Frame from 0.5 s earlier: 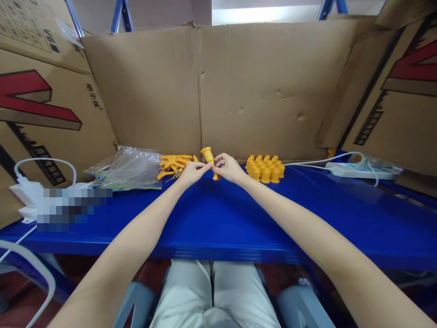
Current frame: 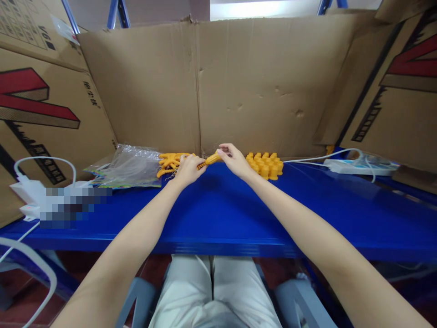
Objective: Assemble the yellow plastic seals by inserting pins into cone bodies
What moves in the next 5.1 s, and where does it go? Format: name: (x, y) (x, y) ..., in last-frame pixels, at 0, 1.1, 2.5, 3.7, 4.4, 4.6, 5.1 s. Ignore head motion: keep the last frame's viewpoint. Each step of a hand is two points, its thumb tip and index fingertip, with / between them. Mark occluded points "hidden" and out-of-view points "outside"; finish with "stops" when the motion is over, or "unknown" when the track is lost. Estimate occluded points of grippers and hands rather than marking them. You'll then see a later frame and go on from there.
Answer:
yellow T-handled corkscrew pin: (202, 165) (203, 166) (205, 163) (207, 165) (174, 155) stops
yellow plastic cone body: (215, 158) (220, 161) (220, 162) (241, 134) (287, 173) stops
left hand: (205, 166)/(206, 168) (204, 170)/(204, 166) (205, 167)/(206, 160) (209, 166)/(216, 169) (185, 163)/(182, 152) (185, 165)/(184, 157) (182, 169)/(184, 159)
right hand: (218, 152)/(216, 148) (224, 158)/(220, 161) (218, 165)/(219, 162) (241, 135)/(236, 133) (280, 169)/(286, 169) (281, 172)/(285, 172) (281, 167)/(286, 165)

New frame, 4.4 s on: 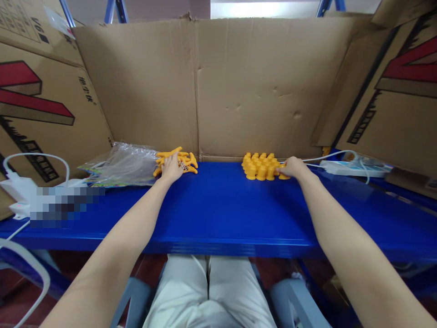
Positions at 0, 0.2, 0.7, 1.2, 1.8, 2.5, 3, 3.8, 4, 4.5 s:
left hand: (182, 163)/(180, 151) (182, 164)/(181, 156) (179, 168)/(181, 158) (171, 162)/(177, 155) (121, 176)/(107, 173) unknown
right hand: (277, 170)/(283, 170) (278, 172)/(282, 173) (278, 168)/(283, 165) (272, 157)/(272, 154) (258, 158)/(254, 158) (258, 158)/(254, 158) (259, 157)/(255, 157) (255, 166)/(253, 161) (253, 168)/(250, 164) (250, 169)/(247, 169)

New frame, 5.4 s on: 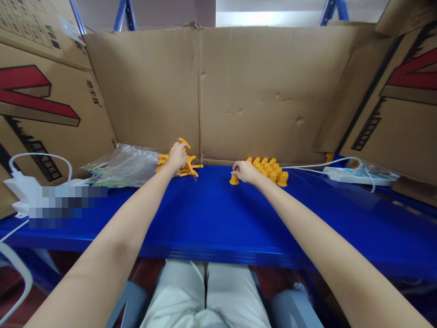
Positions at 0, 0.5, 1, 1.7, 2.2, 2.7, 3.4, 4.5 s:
yellow T-handled corkscrew pin: (184, 146) (189, 152) (192, 156) (192, 160) (205, 171) stops
yellow plastic cone body: (234, 179) (231, 176) (227, 175) (222, 176) (224, 174) stops
left hand: (185, 153)/(190, 149) (197, 156)/(191, 145) (200, 155)/(194, 157) (197, 155)/(195, 155) (209, 175)/(208, 163) (201, 176)/(206, 171) (204, 177)/(206, 173) (207, 178)/(205, 171)
right hand: (232, 173)/(231, 172) (226, 178)/(230, 175) (226, 180)/(226, 176) (219, 180)/(216, 175) (223, 177)/(219, 170) (222, 177)/(221, 166) (228, 159)/(231, 180) (226, 170)/(225, 172)

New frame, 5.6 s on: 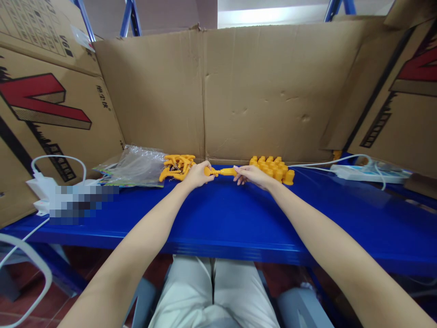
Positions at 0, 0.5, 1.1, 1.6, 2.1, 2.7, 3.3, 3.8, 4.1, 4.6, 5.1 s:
yellow T-handled corkscrew pin: (210, 171) (210, 172) (211, 171) (210, 171) (218, 165) (234, 162) (241, 164) stops
yellow plastic cone body: (229, 171) (229, 172) (229, 172) (229, 171) (237, 160) hidden hidden (249, 170) (249, 170) hidden hidden
yellow T-handled corkscrew pin: hidden hidden hidden hidden hidden (210, 172) (210, 172) (210, 174) (209, 175) (209, 165) (204, 162)
yellow plastic cone body: hidden hidden hidden hidden hidden hidden hidden hidden (258, 174) (249, 176) (238, 177)
left hand: (214, 177)/(210, 171) (214, 177)/(211, 172) (214, 177)/(210, 171) (214, 177)/(211, 172) (219, 172)/(212, 155) (210, 178)/(214, 174) (206, 177)/(211, 174) (207, 176)/(207, 177) (206, 177)/(208, 176) (209, 168)/(209, 160) (208, 160)/(202, 156)
right hand: (231, 167)/(234, 176) (232, 173)/(229, 171) (239, 159)/(233, 163) (233, 172)/(231, 169) (240, 157)/(240, 155) (242, 170)/(234, 168) (249, 169)/(244, 170) (256, 164)/(254, 161) (260, 172)/(260, 169) (249, 170)/(249, 167) (235, 182)/(238, 179)

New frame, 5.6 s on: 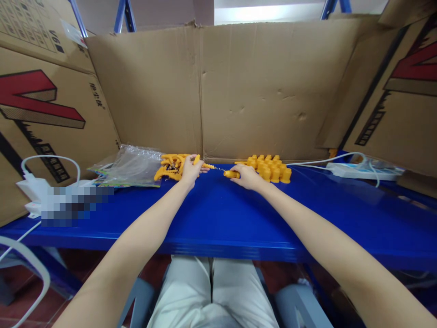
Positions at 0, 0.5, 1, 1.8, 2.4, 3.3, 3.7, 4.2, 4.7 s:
yellow T-handled corkscrew pin: (199, 163) (208, 170) stops
left hand: (204, 161)/(197, 155) (214, 171)/(210, 161) (210, 177)/(213, 170) (210, 178)/(210, 172) (212, 177)/(210, 171) stops
right hand: (231, 179)/(229, 173) (230, 177)/(226, 171) (229, 177)/(225, 172) (230, 165)/(235, 178) (231, 169)/(235, 175) (231, 167)/(234, 175) (231, 168)/(231, 176) (231, 164)/(232, 180) (229, 172)/(229, 173)

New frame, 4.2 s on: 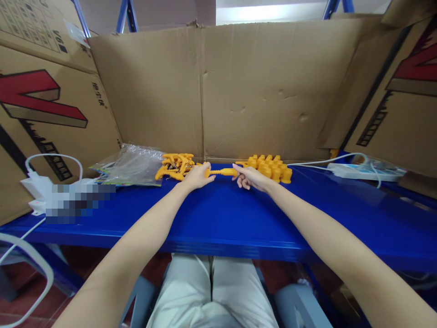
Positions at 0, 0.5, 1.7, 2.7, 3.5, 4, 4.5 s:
yellow T-handled corkscrew pin: (210, 172) (210, 172) (212, 172) (217, 166) (237, 159) (242, 161) (244, 162)
yellow plastic cone body: (229, 172) (229, 172) (230, 172) (236, 164) (246, 166) (251, 166) (251, 166)
left hand: (214, 177)/(211, 171) (214, 177)/(211, 171) (215, 177)/(211, 170) (223, 180)/(215, 156) (215, 178)/(216, 170) (215, 179)/(216, 173) (215, 180)/(215, 179)
right hand: (231, 163)/(233, 179) (230, 171)/(229, 173) (233, 164)/(233, 176) (238, 160)/(236, 158) (239, 169)/(236, 165) (240, 166)/(241, 164) unknown

